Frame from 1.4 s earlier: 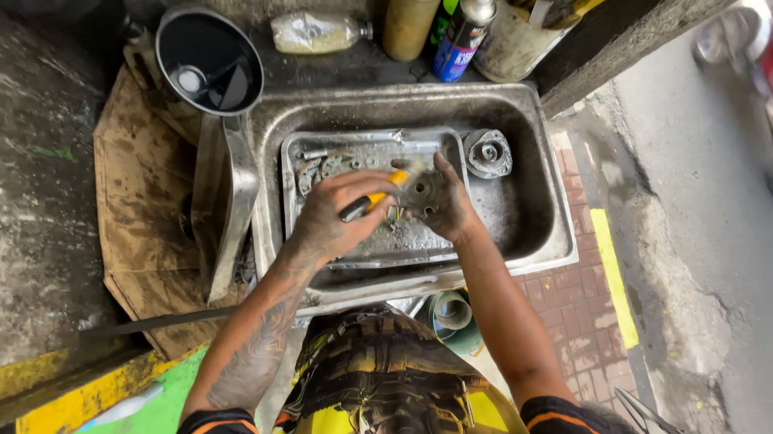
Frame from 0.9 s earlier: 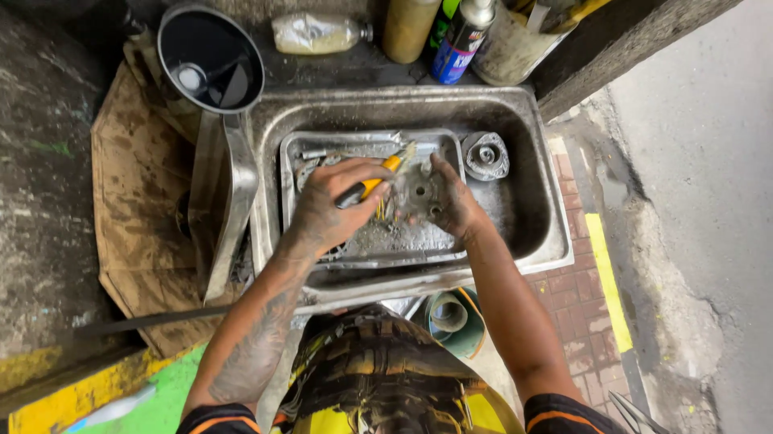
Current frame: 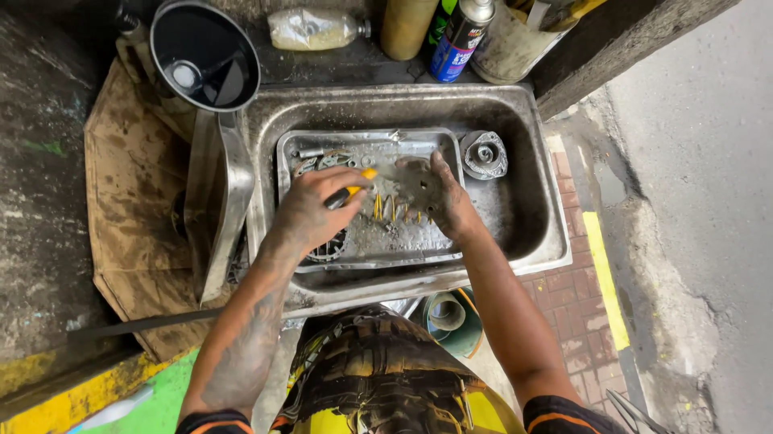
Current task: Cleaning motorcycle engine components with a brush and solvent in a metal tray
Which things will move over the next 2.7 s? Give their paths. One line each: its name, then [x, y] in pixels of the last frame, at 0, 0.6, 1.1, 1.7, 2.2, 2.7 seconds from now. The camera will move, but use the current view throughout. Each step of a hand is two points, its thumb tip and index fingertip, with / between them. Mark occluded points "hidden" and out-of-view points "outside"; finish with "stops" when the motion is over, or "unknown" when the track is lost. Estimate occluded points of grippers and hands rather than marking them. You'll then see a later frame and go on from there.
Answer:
yellow and black handled brush: [359, 184] [357, 194] [368, 190] [385, 197] [389, 207] [388, 191]
round gray metal pulley plate: [418, 187] [405, 179] [413, 179] [421, 173] [409, 182] [422, 166]
left hand: [365, 204]/[376, 194] [362, 210]/[370, 202] [367, 200]/[375, 194] [375, 209]/[384, 202] [379, 217]/[389, 209] [380, 205]/[390, 197]
right hand: [438, 150]/[399, 161] [412, 170]/[413, 164] [398, 189]/[406, 167] [406, 185]/[416, 157] [393, 196]/[401, 172] [424, 176]/[432, 154]

